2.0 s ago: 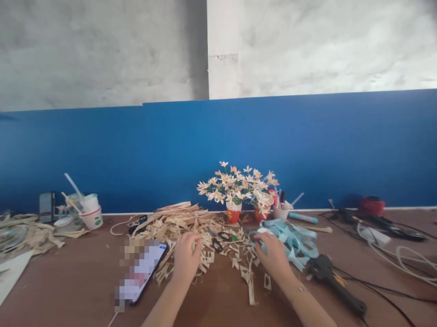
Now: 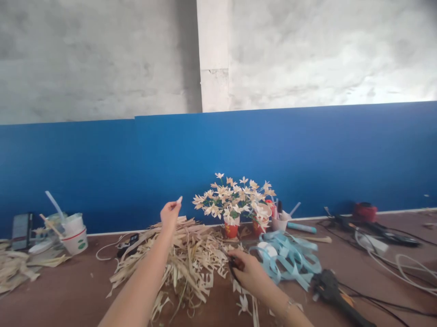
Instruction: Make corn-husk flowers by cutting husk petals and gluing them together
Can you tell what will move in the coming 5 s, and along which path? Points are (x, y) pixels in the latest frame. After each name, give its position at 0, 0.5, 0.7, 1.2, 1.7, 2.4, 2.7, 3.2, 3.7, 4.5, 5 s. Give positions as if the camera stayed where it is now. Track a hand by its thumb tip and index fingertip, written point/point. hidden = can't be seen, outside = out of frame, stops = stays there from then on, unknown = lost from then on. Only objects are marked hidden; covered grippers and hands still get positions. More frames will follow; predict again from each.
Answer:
black-handled scissors: (231, 261) (228, 263) (222, 265) (225, 280) (228, 288) (226, 284) (232, 280) (233, 279) (228, 285) (232, 280) (232, 280)
pale corn-husk strip: (179, 202) (189, 235) (203, 254) (219, 277) (192, 254) (199, 262) (203, 268) (211, 272) (216, 279) (208, 265) (204, 276)
left hand: (181, 204)/(180, 206) (187, 242)/(185, 241) (205, 271)/(203, 269) (217, 279)/(217, 276) (192, 259)/(190, 256) (201, 264)/(195, 263) (203, 266)/(199, 263) (221, 275)/(219, 286) (217, 272)/(213, 279) (214, 271)/(212, 275) (221, 278)/(220, 277)
right hand: (235, 270)/(226, 260) (218, 271)/(224, 258) (213, 269)/(220, 259) (220, 283)/(222, 268) (215, 286)/(221, 281) (212, 285)/(218, 293) (216, 276)/(222, 278) (220, 278)/(225, 269) (223, 283)/(219, 270) (221, 276)/(223, 266) (220, 281)/(223, 268)

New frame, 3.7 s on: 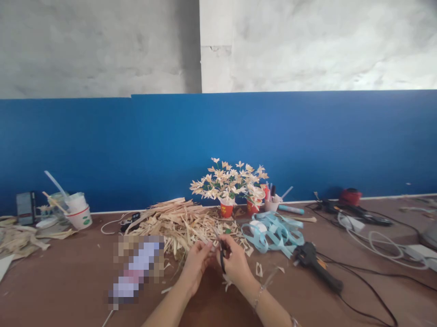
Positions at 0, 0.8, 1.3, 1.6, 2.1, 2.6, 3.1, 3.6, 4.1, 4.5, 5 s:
black-handled scissors: (222, 253) (225, 250) (225, 250) (228, 242) (230, 242) (239, 229) (233, 238) (255, 224) (233, 245) (228, 249) (225, 257)
pale corn-husk strip: (211, 248) (204, 238) (201, 246) (206, 246) (195, 241) (215, 259) (228, 280) (204, 246) (188, 237) (175, 233) (191, 231)
small corn-husk flower: (227, 282) (227, 282) (227, 282) (227, 282) (227, 282) (227, 282) (236, 303) (222, 274) stops
left hand: (213, 243)/(209, 248) (210, 241)/(208, 245) (216, 247)/(215, 247) (212, 242)/(212, 247) (204, 237)/(204, 241) (225, 260)/(228, 251) (236, 286)/(235, 285) (210, 244)/(212, 240) (200, 235)/(197, 239) (185, 229)/(185, 236) (202, 238)/(200, 240)
right hand: (218, 251)/(214, 242) (216, 246)/(218, 238) (214, 250)/(218, 241) (217, 244)/(221, 239) (220, 241)/(219, 241) (234, 233)/(229, 229) (222, 238)/(225, 229) (244, 223)/(246, 222) (220, 245)/(224, 236) (220, 246)/(220, 239) (223, 263)/(218, 258)

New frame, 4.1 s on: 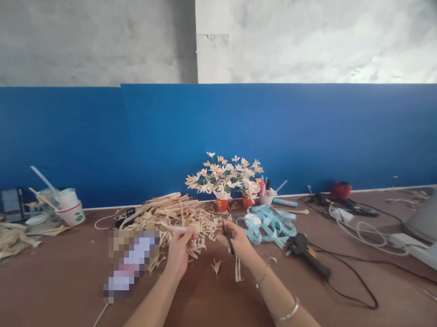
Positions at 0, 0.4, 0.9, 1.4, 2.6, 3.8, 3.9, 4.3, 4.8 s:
black-handled scissors: (227, 238) (223, 241) (220, 249) (225, 244) (222, 241) (212, 249) stops
pale corn-husk strip: (183, 231) (170, 227) (187, 225) (177, 226) (201, 232) (189, 229) stops
left hand: (195, 228)/(192, 232) (180, 223)/(180, 230) (197, 232)/(196, 234) (192, 229)/(194, 227) (212, 238)/(210, 241) (196, 228)/(194, 231) (197, 228)/(194, 231) (195, 227)/(193, 231) (194, 224)/(192, 227)
right hand: (215, 238)/(219, 229) (215, 239)/(215, 232) (218, 255)/(213, 251) (218, 246)/(216, 242) (213, 242)/(214, 233) (202, 258)/(204, 258) (202, 256)/(205, 257) (203, 255)/(206, 259) (205, 257)/(210, 262)

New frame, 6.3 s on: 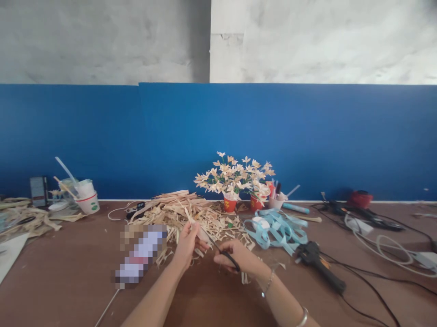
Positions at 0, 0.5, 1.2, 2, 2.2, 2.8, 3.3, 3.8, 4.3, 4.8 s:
black-handled scissors: (221, 250) (222, 252) (222, 254) (222, 255) (227, 261) (227, 262) (227, 261) (228, 260) (228, 257) (228, 256)
right hand: (214, 260)/(219, 265) (217, 262)/(221, 267) (221, 267)/(222, 269) (219, 265)/(220, 267) (219, 266)/(220, 267) (219, 267)/(221, 267) (220, 267)/(221, 268) (219, 264)/(221, 265) (218, 261)/(222, 263) (218, 259)/(222, 260)

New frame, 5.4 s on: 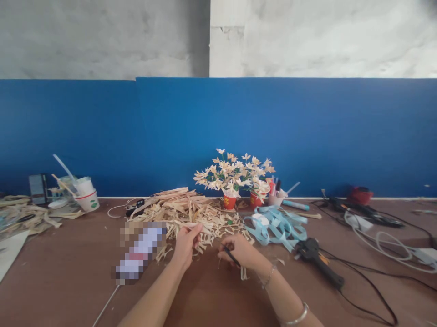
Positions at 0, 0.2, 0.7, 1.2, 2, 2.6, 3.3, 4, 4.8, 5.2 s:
black-handled scissors: (228, 253) (228, 253) (237, 235) (228, 241) (220, 250) (222, 248) (230, 236) (225, 249) stops
pale corn-husk strip: (191, 225) (191, 225) (191, 226) (206, 234) (194, 226) (199, 231) (214, 234) (197, 224) stops
left hand: (204, 224)/(200, 232) (203, 224)/(199, 231) (203, 225)/(201, 226) (216, 235)/(214, 235) (201, 224)/(201, 226) (207, 226)/(207, 229) (216, 233)/(216, 232) (200, 221)/(200, 226) stops
right hand: (219, 255)/(222, 256) (219, 256)/(222, 256) (230, 236)/(228, 231) (216, 242)/(219, 234) (213, 249)/(214, 244) (216, 244)/(216, 245) (221, 235)/(223, 228) (212, 249)/(215, 247) (211, 252)/(215, 257) (212, 253)/(217, 259)

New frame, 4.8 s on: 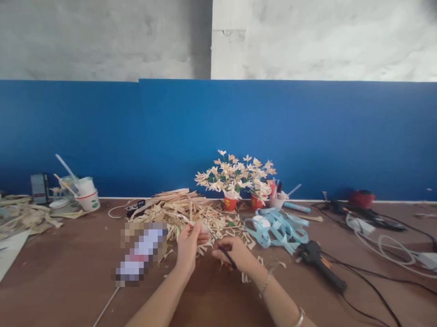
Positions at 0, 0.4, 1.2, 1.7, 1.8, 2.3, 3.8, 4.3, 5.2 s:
black-handled scissors: (225, 253) (225, 254) (229, 255) stops
pale corn-husk strip: (199, 227) (197, 225) (195, 220) (199, 220) (199, 220) (193, 218) (193, 220) (197, 224) (200, 225)
right hand: (211, 254)/(216, 259) (212, 255)/(218, 261) (220, 259)/(222, 264) (223, 262)/(224, 265) (223, 262)/(225, 266) (222, 265)/(223, 267) (223, 262)/(223, 266) (220, 259)/(223, 262) (220, 257)/(221, 260)

